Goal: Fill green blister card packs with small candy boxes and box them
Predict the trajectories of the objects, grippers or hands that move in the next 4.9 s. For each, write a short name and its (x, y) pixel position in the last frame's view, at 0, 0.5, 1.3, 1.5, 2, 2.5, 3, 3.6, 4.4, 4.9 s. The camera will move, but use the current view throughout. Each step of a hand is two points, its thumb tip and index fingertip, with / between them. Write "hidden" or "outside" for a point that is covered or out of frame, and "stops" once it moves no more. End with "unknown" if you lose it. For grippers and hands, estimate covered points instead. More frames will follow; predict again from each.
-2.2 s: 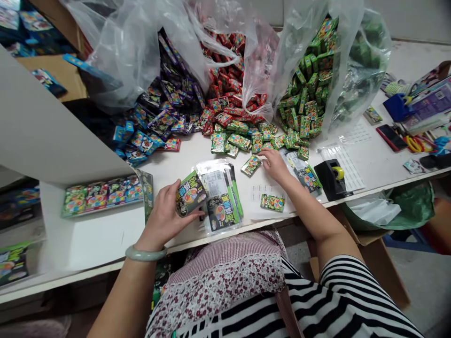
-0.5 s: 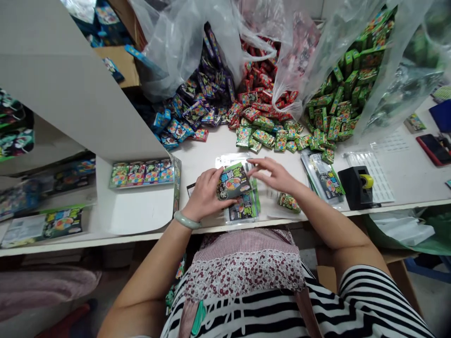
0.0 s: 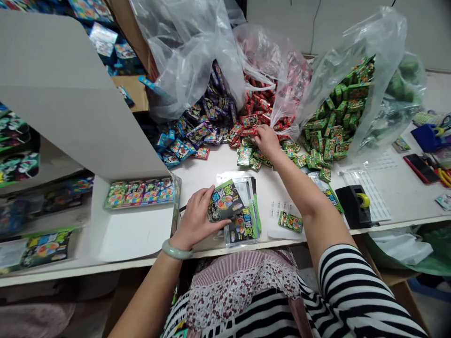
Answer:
green and black candy pack: (223, 202) (220, 203) (228, 203) (232, 203) (236, 210) (238, 210) (228, 202) (219, 205) (224, 203) (228, 205)
small red candy box: (255, 134) (274, 175) (272, 182) (275, 192) (263, 205) (259, 206) hidden hidden hidden hidden
small purple candy box: hidden hidden hidden hidden hidden hidden hidden (220, 144) (272, 182) (256, 191)
left hand: (230, 219)/(216, 186) (228, 221)/(217, 187) (233, 221)/(221, 186) (235, 223)/(226, 187) (237, 232)/(235, 193) (240, 231)/(234, 192) (236, 222)/(223, 187) (226, 223)/(211, 189) (233, 221)/(219, 188) (234, 225)/(222, 189)
right hand: (255, 137)/(253, 136) (281, 174)/(281, 169) (269, 188)/(273, 177) (276, 210)/(267, 189) (273, 214)/(255, 206) (262, 222)/(251, 202) (251, 165)/(247, 159) (221, 141)/(224, 144) (270, 192)/(277, 174) (264, 207)/(251, 184)

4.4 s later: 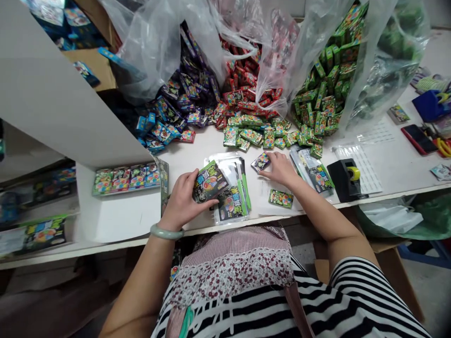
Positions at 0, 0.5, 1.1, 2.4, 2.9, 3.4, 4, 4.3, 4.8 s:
green and black candy pack: (208, 183) (211, 185) (214, 188) (187, 194) (197, 189) (213, 187) (219, 189) (214, 183) (220, 210)
small purple candy box: (261, 162) (237, 167) (228, 174) hidden hidden hidden hidden hidden hidden
small blue candy box: hidden hidden hidden (253, 146) (268, 160) (265, 162) (236, 181) hidden hidden
left hand: (218, 200)/(202, 169) (220, 203)/(204, 169) (222, 205)/(206, 171) (200, 210)/(177, 177) (208, 206)/(190, 172) (220, 204)/(207, 170) (224, 210)/(214, 174) (223, 202)/(201, 171) (213, 210)/(197, 188)
right hand: (258, 172)/(266, 154) (247, 183)/(230, 160) (230, 194)/(217, 173) (254, 152)/(252, 145) (268, 170)/(268, 153) (266, 173)/(262, 159) (239, 201)/(225, 179) (227, 192)/(225, 174) (229, 191)/(232, 179)

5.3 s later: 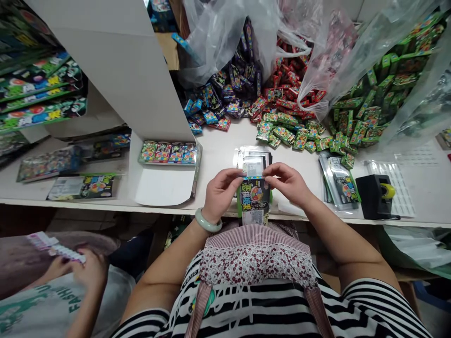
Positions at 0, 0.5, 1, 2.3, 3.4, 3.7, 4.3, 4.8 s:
left hand: (243, 179)/(242, 172) (246, 178)/(243, 181) (242, 180)/(243, 179) (253, 180)/(253, 181) (256, 191)/(251, 179) (254, 194)/(252, 185) (257, 206)/(255, 196) (260, 206)/(259, 192)
right hand: (265, 179)/(265, 173) (261, 178)/(266, 180) (289, 171)/(285, 166) (257, 175)/(263, 178) (256, 179)/(257, 175) (255, 177)/(257, 178) (263, 196)/(261, 193) (268, 192)/(267, 192)

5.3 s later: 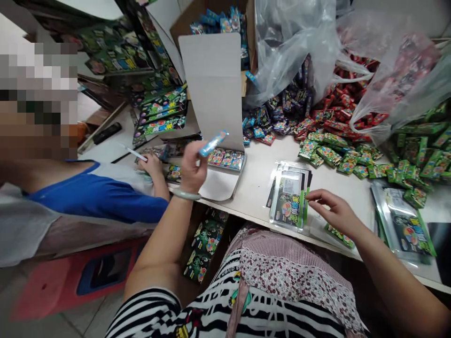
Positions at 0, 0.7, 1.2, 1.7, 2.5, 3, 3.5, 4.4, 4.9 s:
green and black candy pack: (213, 144) (221, 155) stops
green and black candy pack: (290, 199) (290, 199) (292, 201) (285, 199) (282, 199) (281, 206) (291, 182) (300, 174) (296, 161)
left hand: (208, 153)/(204, 144) (228, 164)/(231, 160) (284, 197)/(274, 190) (279, 183)/(274, 183) unknown
right hand: (309, 202)/(305, 199) (301, 200)/(297, 199) (286, 192)/(286, 172) (289, 180)/(288, 168) (306, 176)/(307, 180) (303, 178)/(303, 181) (303, 162)/(304, 168) (307, 168)/(305, 168) (303, 154)/(298, 151)

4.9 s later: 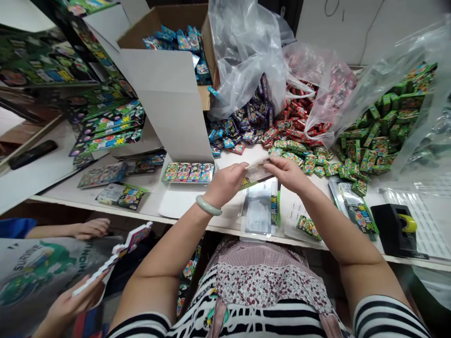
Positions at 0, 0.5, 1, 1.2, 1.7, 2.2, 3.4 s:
green and black candy pack: (256, 173) (252, 181) (256, 212) (258, 217) stops
left hand: (244, 172)/(248, 166) (247, 175)/(249, 172) (249, 190)/(241, 170) (251, 201)/(248, 184) (245, 194)/(247, 189) (253, 194)/(249, 195) (249, 199)/(247, 195)
right hand: (265, 165)/(261, 162) (260, 185)/(262, 183) (267, 213)/(271, 196) (271, 204)/(278, 185) (269, 196)/(270, 190) (263, 197)/(266, 194) (296, 195)/(294, 187)

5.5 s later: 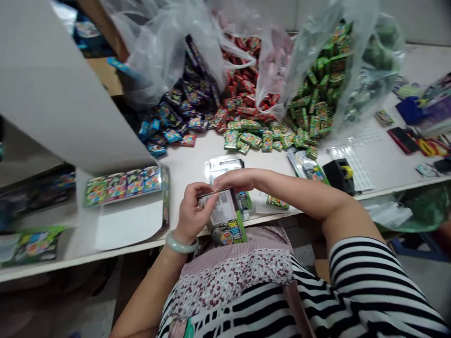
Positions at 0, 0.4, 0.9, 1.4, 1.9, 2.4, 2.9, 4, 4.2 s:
green and black candy pack: (225, 217) (203, 195) (205, 184) (213, 181) (226, 185) (225, 188) (228, 185) (213, 177) (217, 181)
small green candy box: (267, 144) (270, 140) (271, 155) (276, 158) (268, 165) (254, 182) hidden hidden hidden
small red candy box: hidden hidden hidden hidden hidden hidden hidden (268, 147) (272, 164)
left hand: (217, 194)/(212, 188) (172, 181)/(167, 178) (182, 184)/(172, 181) (193, 189)/(182, 186) (224, 201)/(222, 169) (223, 204)/(223, 172) (228, 202)/(220, 171) (218, 194)/(204, 165) (221, 198)/(208, 169)
right hand: (213, 189)/(215, 193) (272, 142)/(274, 126) (274, 148)/(277, 148) (273, 167)/(270, 159) (265, 177)/(260, 156) (259, 194)/(242, 178) (242, 196)/(231, 174) (266, 153)/(265, 147) (263, 149)/(265, 145)

